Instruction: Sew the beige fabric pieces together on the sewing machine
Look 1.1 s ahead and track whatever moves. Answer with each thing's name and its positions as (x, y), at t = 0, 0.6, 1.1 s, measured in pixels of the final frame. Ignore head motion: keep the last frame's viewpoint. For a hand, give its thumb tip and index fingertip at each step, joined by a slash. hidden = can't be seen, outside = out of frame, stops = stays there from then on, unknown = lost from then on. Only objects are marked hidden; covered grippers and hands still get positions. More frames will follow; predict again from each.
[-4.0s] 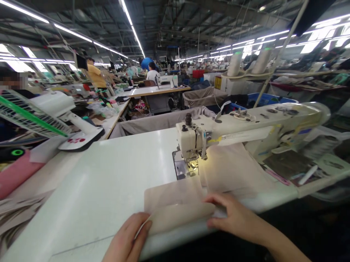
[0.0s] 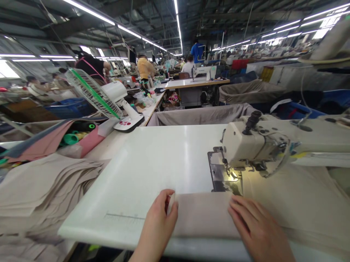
right hand: (236, 213)/(229, 207) (235, 213)/(230, 207) (238, 214)/(239, 199)

